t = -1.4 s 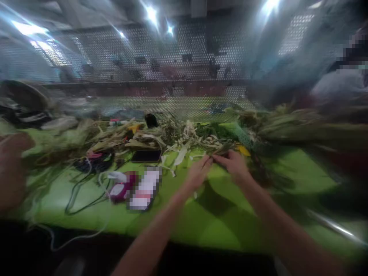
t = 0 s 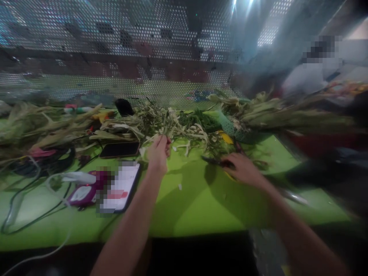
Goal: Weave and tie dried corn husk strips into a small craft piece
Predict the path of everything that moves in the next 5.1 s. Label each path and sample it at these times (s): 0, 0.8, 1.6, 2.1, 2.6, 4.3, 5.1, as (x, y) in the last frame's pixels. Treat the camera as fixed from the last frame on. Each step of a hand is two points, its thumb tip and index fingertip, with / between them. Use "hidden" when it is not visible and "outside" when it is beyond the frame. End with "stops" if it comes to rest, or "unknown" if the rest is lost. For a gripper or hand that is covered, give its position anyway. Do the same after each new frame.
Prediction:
dried corn husk strip bundle: (166, 132) (168, 133) (193, 141) (198, 144) hidden (202, 147) (210, 173)
left hand: (167, 135)/(169, 142) (170, 136)/(170, 143) (193, 146)/(194, 154) (195, 148)/(198, 156) unknown
right hand: (226, 167)/(223, 163) (244, 161)/(238, 155) (213, 155)/(207, 149) (209, 155)/(203, 150) (213, 154)/(206, 149) (203, 156)/(203, 158) (212, 157)/(211, 158)

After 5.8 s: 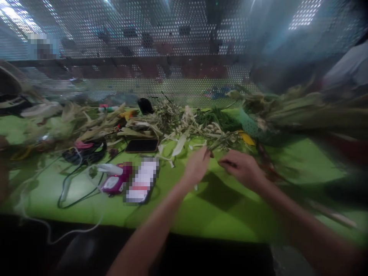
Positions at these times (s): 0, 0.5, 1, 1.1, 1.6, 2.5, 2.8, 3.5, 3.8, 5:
dried corn husk strip bundle: (215, 146) (235, 172) (214, 144) (211, 144) (206, 151) (209, 153) (217, 161) (212, 155) (216, 159) (217, 153)
left hand: (209, 152)/(211, 159) (222, 170)/(222, 176) (209, 149)/(212, 155) (209, 149)/(212, 154) (206, 155)/(208, 159) (210, 154)/(211, 158) (208, 160)/(212, 164) (211, 153)/(212, 155) (212, 158)/(214, 161) (217, 155)/(218, 156)
right hand: (221, 163)/(219, 166) (229, 157)/(228, 159) (223, 160)/(219, 160) (222, 163)/(216, 163) (223, 164)/(218, 165) (222, 165)/(217, 166) (227, 160)/(221, 161) (219, 163)/(212, 162) (222, 162)/(216, 164) (226, 157)/(219, 151)

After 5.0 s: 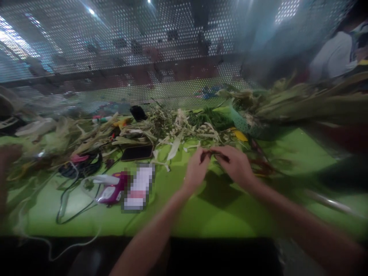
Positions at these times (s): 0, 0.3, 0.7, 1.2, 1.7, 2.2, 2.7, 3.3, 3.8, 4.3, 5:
dried corn husk strip bundle: (209, 153) (212, 153) (212, 160) (213, 162) (201, 178) (208, 186) (215, 186) (210, 179) stops
left hand: (210, 155)/(211, 156) (210, 156)/(210, 154) (207, 164)/(215, 160) (213, 164)/(214, 166) (211, 154)/(210, 156) (209, 159)/(210, 158) (213, 163)/(213, 163) (211, 158)/(209, 157) (212, 159)/(210, 157) (212, 160)/(209, 157) (207, 160)/(213, 157)
right hand: (218, 156)/(211, 151) (220, 153)/(215, 152) (221, 157)/(214, 159) (220, 160)/(215, 163) (219, 158)/(212, 157) (218, 156)/(217, 155) (215, 161)/(212, 158) (217, 160)/(215, 162) stops

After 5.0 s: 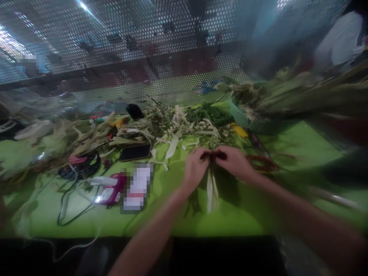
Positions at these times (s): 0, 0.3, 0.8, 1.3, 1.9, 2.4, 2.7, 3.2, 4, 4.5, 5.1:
dried corn husk strip bundle: (211, 180) (214, 178) (214, 180) (215, 176) (221, 167) (219, 176) (216, 178) (222, 174) (218, 173) (221, 174) (222, 175)
left hand: (206, 158)/(212, 154) (206, 155)/(211, 154) (209, 155)/(213, 155) (207, 154)/(207, 154) (205, 154)/(205, 159) (209, 151)/(206, 154) stops
right hand: (215, 158)/(214, 158) (217, 156)/(209, 151) (214, 157)/(211, 155) (219, 154)/(218, 155) (218, 152)/(220, 151) (217, 150)/(219, 149) (216, 153)/(218, 151) (213, 153)/(215, 151) (218, 150)/(219, 148) (214, 155)/(210, 152) (215, 155)/(215, 156)

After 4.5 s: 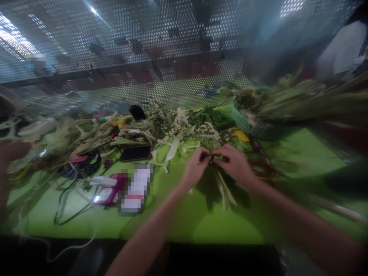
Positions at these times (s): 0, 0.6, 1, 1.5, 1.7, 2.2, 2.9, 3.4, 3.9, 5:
dried corn husk strip bundle: (221, 179) (222, 180) (224, 179) (224, 181) (224, 181) (222, 181) (223, 182) (223, 181) (224, 181) (206, 172)
left hand: (210, 156)/(209, 157) (212, 159)/(208, 157) (209, 159)/(212, 156) (209, 160)/(217, 157) (210, 159)/(215, 157) (210, 158)/(211, 157) (211, 156)/(208, 162) (212, 161)/(209, 160) (213, 159)/(212, 155) (202, 148)/(199, 152)
right hand: (215, 159)/(211, 156) (216, 159)/(216, 160) (216, 160)/(216, 160) (215, 160)/(217, 161) (215, 159)/(217, 160) (215, 158)/(216, 159) (214, 159)/(215, 160) (214, 159)/(215, 159) (214, 159)/(215, 160) (214, 157)/(214, 155)

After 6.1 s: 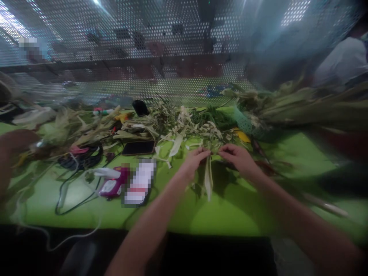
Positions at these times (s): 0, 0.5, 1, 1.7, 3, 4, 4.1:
dried corn husk strip bundle: (208, 170) (202, 169) (207, 169) (213, 172) (203, 166) (203, 163) (202, 161)
yellow-handled scissors: hidden (243, 169) (248, 168) (240, 158) (243, 157) (247, 159) (255, 161)
left hand: (212, 152)/(210, 154) (207, 151)/(202, 154) (205, 149)/(205, 151) (212, 153)/(213, 155) (212, 154)/(210, 155) (209, 152)/(208, 152) (205, 149)/(205, 148)
right hand: (218, 154)/(218, 154) (245, 158)/(240, 154) (258, 173)/(251, 160) (243, 167)/(240, 155) (250, 166)/(246, 154) (253, 169)/(250, 158) (262, 172)/(258, 162)

